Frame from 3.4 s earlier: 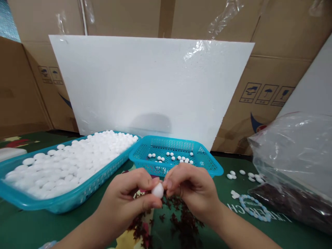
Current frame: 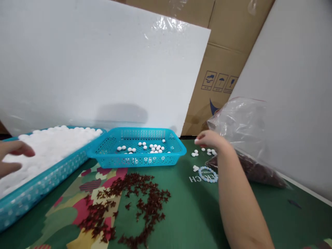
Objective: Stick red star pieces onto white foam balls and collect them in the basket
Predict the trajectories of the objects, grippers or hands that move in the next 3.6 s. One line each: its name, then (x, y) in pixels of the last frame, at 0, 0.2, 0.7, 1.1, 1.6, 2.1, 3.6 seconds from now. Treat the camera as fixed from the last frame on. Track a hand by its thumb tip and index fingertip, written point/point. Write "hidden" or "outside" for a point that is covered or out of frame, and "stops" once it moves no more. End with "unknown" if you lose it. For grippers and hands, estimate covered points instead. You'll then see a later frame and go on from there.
white foam ball: hidden hidden (83, 140) (84, 143) (108, 147) (123, 153) (119, 156)
red star piece: hidden hidden hidden hidden (132, 177) (131, 150) (128, 157)
right hand: (191, 140)/(192, 141) (163, 140)/(165, 140) (125, 231)/(117, 213) (125, 197)/(120, 204) (133, 171)/(123, 182) (135, 149)/(133, 159) (133, 151)/(133, 167)

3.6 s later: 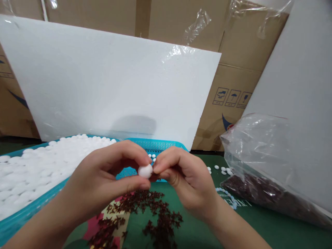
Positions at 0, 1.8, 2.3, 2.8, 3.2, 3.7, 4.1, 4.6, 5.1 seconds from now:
white foam ball: (145, 171) (160, 185) (161, 194) (160, 177) (147, 162) (145, 175) (149, 192) (156, 190) (157, 164)
red star piece: (154, 173) hidden hidden hidden (147, 173) (148, 181) (149, 190) hidden (156, 175)
right hand: (158, 168)/(159, 184) (171, 186)/(163, 213) (161, 182)/(172, 208) (157, 170)/(171, 180) (154, 179)/(152, 178) (150, 186)/(142, 175) (151, 192)/(142, 195) unknown

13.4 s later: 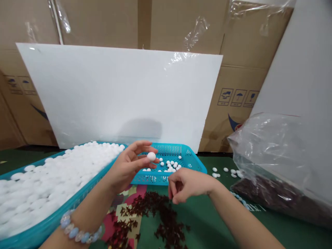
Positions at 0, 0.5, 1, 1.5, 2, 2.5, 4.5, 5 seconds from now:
white foam ball: (151, 156) (154, 165) (160, 172) (163, 174) (164, 173) (164, 174) (174, 200) (171, 188)
left hand: (154, 158)/(152, 146) (157, 170)/(152, 164) (163, 182)/(159, 167) (167, 186)/(166, 169) (173, 185)/(172, 173) (171, 186)/(170, 174) (162, 209)/(184, 197) (167, 198)/(168, 200)
right hand: (173, 206)/(176, 198) (175, 183)/(175, 180) (173, 178)/(182, 154) (170, 181)/(182, 155) (172, 181)/(184, 157) (169, 182)/(183, 160) unknown

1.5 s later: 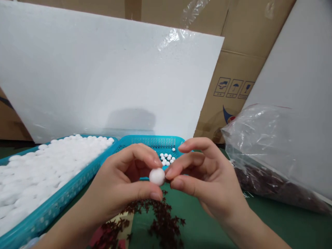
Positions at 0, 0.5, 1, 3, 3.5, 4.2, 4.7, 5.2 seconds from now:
white foam ball: (157, 176) (159, 175) (158, 176) hidden (168, 196) (152, 184) (152, 193) hidden
left hand: (163, 191)/(161, 170) (169, 189)/(168, 175) (166, 190)/(166, 177) unknown
right hand: (166, 186)/(182, 151) (168, 185)/(184, 154) (165, 187)/(183, 158) unknown

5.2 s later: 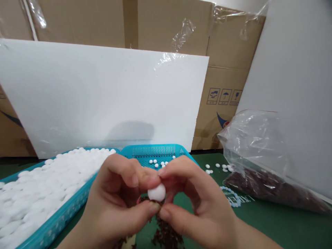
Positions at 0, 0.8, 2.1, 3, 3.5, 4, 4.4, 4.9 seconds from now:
white foam ball: (157, 192) (146, 151) hidden hidden hidden hidden hidden hidden
left hand: (164, 200)/(143, 187) (147, 167)/(136, 166) (89, 169)/(90, 164) (75, 183)/(74, 182) unknown
right hand: (159, 210)/(156, 181) (145, 152)/(146, 151) unknown

